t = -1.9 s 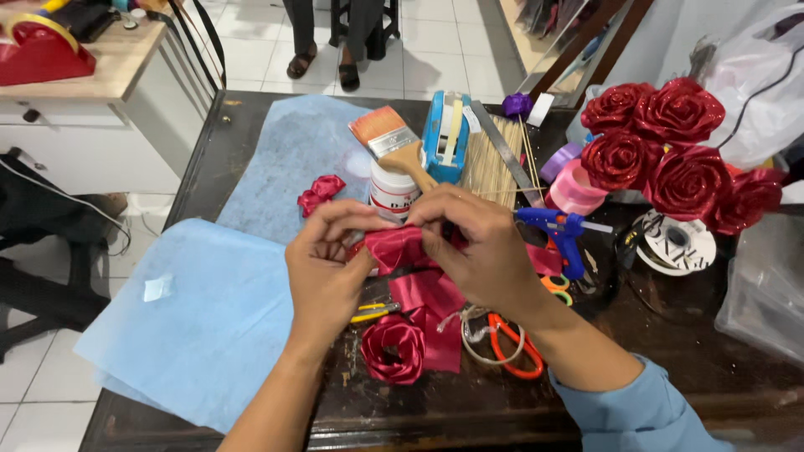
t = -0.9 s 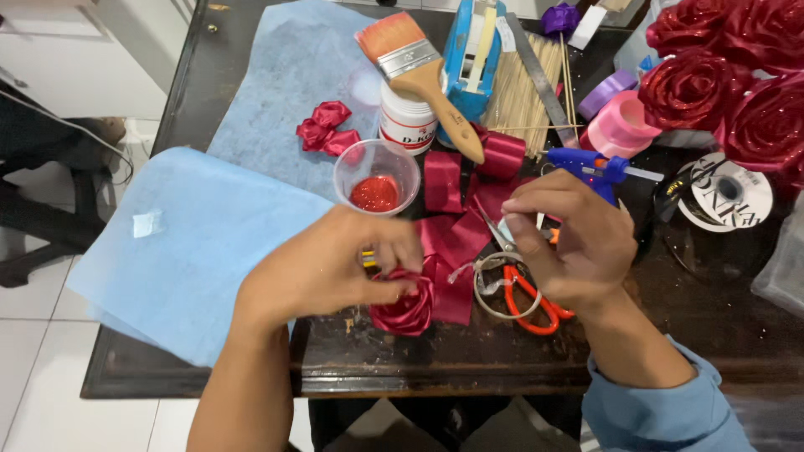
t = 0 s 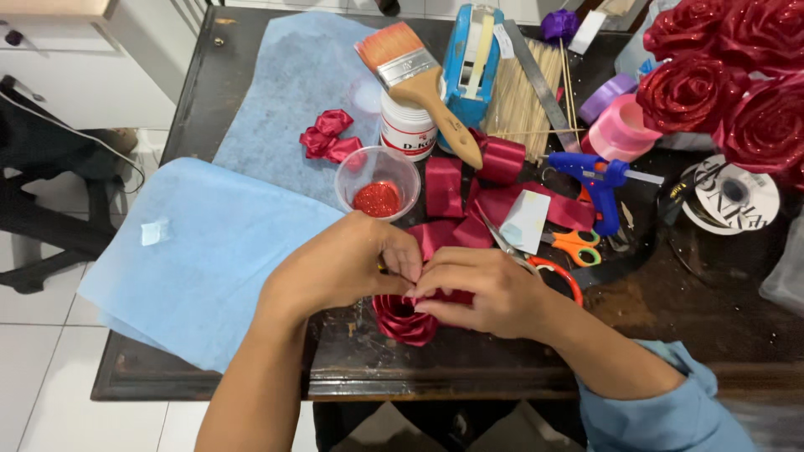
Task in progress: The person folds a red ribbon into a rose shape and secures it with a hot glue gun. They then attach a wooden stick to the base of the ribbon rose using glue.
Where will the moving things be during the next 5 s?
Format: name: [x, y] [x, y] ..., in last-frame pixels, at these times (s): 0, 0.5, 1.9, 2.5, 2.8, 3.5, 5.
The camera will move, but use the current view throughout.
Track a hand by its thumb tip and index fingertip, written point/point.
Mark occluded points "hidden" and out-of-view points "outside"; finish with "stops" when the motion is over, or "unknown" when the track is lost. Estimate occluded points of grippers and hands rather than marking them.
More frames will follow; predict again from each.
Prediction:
red satin ribbon petal: [314, 142] [311, 138] [391, 163] [426, 182] [433, 184] [466, 205] [464, 196]
blue hot glue gun: [597, 180] [597, 180] [597, 180] [625, 156] [635, 141] [558, 212] [615, 165]
left hand: [410, 297]/[416, 284] [317, 150]/[311, 140] [392, 159]/[383, 141] [422, 182]/[428, 168] [421, 182]/[429, 182] [457, 216]/[452, 196] [443, 211]/[441, 194]
right hand: [416, 303]/[413, 297] [406, 326]/[401, 316] [571, 227]/[605, 253] [586, 166]/[597, 163] [596, 144]/[581, 151] [531, 216]/[550, 219] [593, 175]/[613, 186]

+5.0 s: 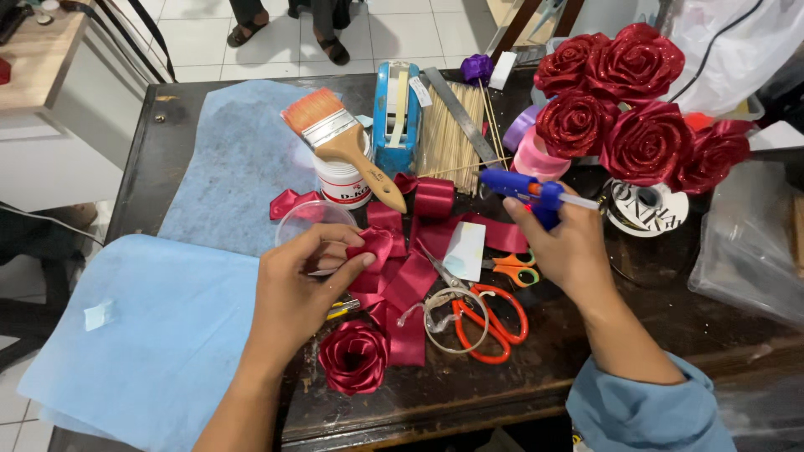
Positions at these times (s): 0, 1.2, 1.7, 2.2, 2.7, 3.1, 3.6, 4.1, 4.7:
red satin ribbon petal: [372, 250] [347, 241] [357, 238] [366, 236] [369, 237] [369, 236] [372, 246] [370, 249] [382, 266]
blue hot glue gun: [530, 192] [525, 214] stops
left hand: [369, 260]/[362, 246] [349, 242]/[324, 194] [363, 241]/[355, 218] [369, 245]/[360, 219] [370, 247]/[361, 221] [361, 244]/[360, 220] [365, 255]/[367, 233] [358, 250]/[356, 236] [374, 263]/[369, 251]
right hand: [510, 205]/[530, 211] [373, 289]/[341, 279] [379, 262]/[369, 259] [388, 245]/[406, 221] [388, 244]/[388, 232] [379, 252]/[374, 238] [386, 244]/[378, 243] [442, 263]/[474, 282] [404, 260]/[398, 244]

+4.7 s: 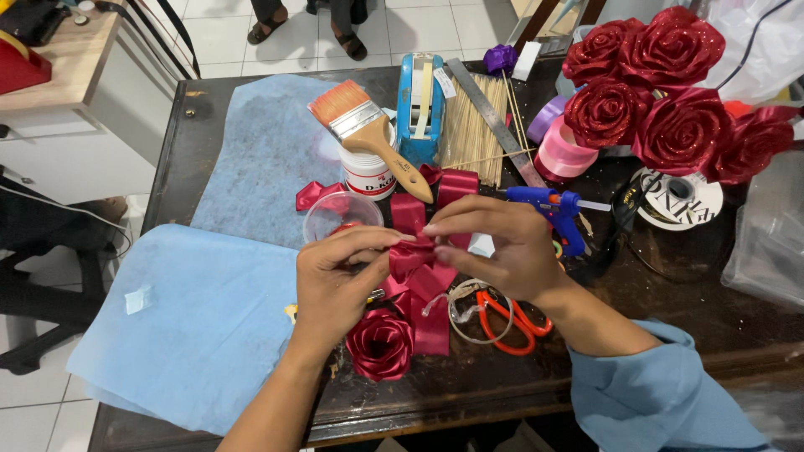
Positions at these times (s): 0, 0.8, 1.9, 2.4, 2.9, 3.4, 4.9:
left hand: [403, 252]/[398, 240] [414, 258]/[396, 226] [413, 257]/[384, 210] [412, 259]/[410, 243] [415, 260]/[413, 248] [412, 260]/[412, 247] [408, 266]/[398, 239]
right hand: [434, 248]/[429, 232] [429, 250]/[425, 248] [427, 249]/[424, 248] [428, 252]/[424, 247] [425, 253]/[420, 248] stops

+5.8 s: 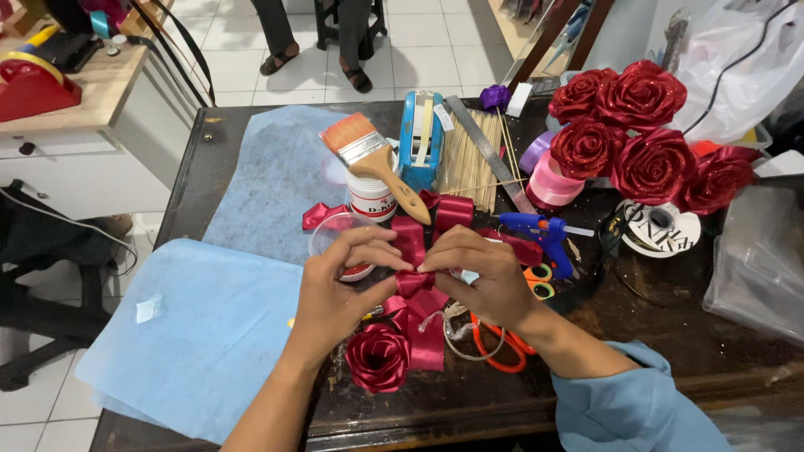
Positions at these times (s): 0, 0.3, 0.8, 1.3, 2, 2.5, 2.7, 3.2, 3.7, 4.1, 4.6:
red satin ribbon petal: [413, 281] [415, 281] [412, 283] [367, 247] [311, 217] [366, 246] [361, 252] [375, 346] [372, 347] [377, 354] hidden
left hand: [404, 281]/[392, 238] [412, 283]/[408, 242] [405, 282]/[398, 248] [363, 247]/[368, 235] [306, 222]/[304, 210] [355, 247]/[373, 234] [343, 252]/[364, 235] [374, 355]/[381, 347] [378, 341]/[388, 334] [370, 366]/[369, 335] [292, 230]/[298, 209]
right hand: [425, 271]/[422, 271] [422, 271]/[420, 269] [424, 270]/[418, 271] [426, 260]/[438, 264] [426, 266]/[434, 271] [414, 269]/[419, 271] [413, 269]/[418, 272] [414, 268]/[420, 273] [415, 269]/[419, 274] [413, 272]/[416, 278] [410, 277]/[414, 277]

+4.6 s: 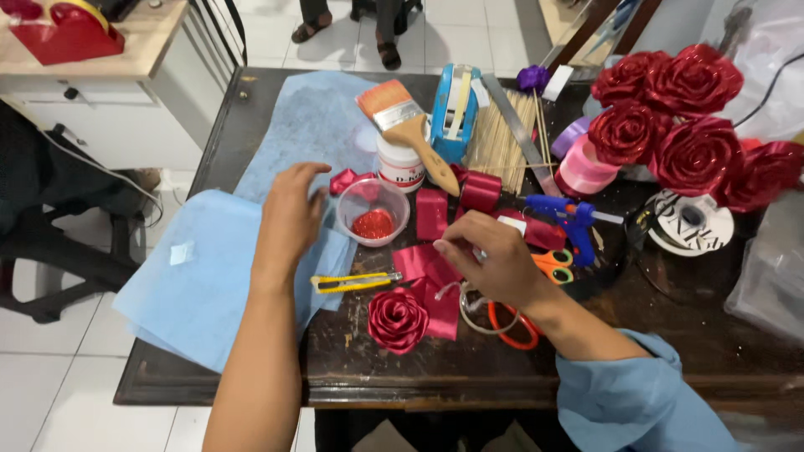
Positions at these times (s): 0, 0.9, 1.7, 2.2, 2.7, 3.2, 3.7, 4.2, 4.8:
red satin ribbon petal: [343, 181] [315, 149] [407, 193] [405, 197] [393, 190] [402, 196] stops
wooden stick with red ribbon bud: [510, 166] [510, 166] [520, 169] [526, 172] [483, 201] [456, 208] stops
left hand: [324, 190]/[332, 170] [307, 161]/[282, 142] [405, 207]/[391, 193] [404, 209]/[390, 195] [390, 199]/[378, 188] [394, 203]/[389, 191] stops
right hand: [439, 243]/[443, 245] [438, 242]/[443, 245] [485, 179]/[484, 175] [479, 198]/[468, 194] [488, 250]/[476, 250] [508, 197]/[499, 187] [490, 178]/[483, 183] [487, 175]/[485, 167] [497, 164]/[496, 166]

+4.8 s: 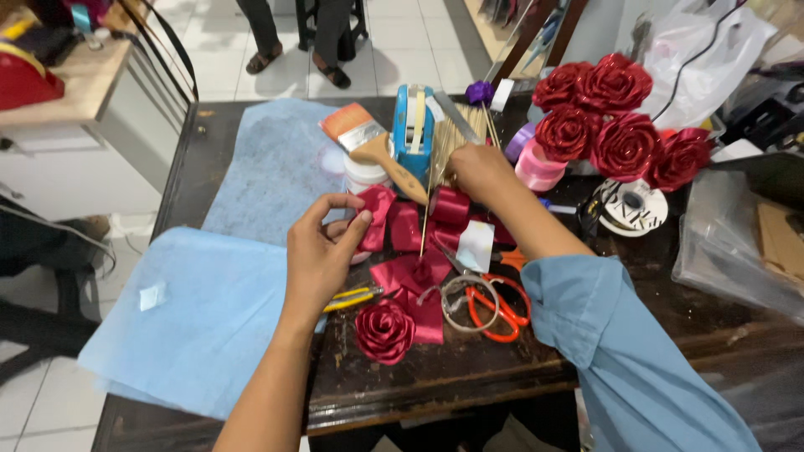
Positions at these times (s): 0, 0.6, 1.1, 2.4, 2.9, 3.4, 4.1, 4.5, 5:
red satin ribbon petal: [374, 215] [372, 211] [376, 201] [414, 214] [418, 216] [416, 217] [421, 221] [425, 226] [427, 226]
blue hot glue gun: [543, 205] [543, 205] [543, 205] [497, 253] [487, 256] [496, 251] [503, 246] [498, 248] [509, 230]
plain wooden stick: hidden hidden [498, 238] [471, 249] stops
left hand: [366, 217]/[362, 205] [367, 217]/[362, 205] [371, 218]/[368, 204] [403, 246]/[410, 225] [412, 248]/[419, 226] [406, 250]/[413, 230] [408, 253]/[420, 227] [412, 256]/[422, 231] [414, 258]/[425, 234]
right hand: [458, 174]/[457, 176] [451, 180]/[444, 174] [439, 248]/[431, 240] [476, 269]/[489, 262] [474, 271]/[493, 263] [483, 267]/[502, 261] [484, 259]/[501, 250] [483, 261]/[501, 255] [487, 242]/[510, 241]

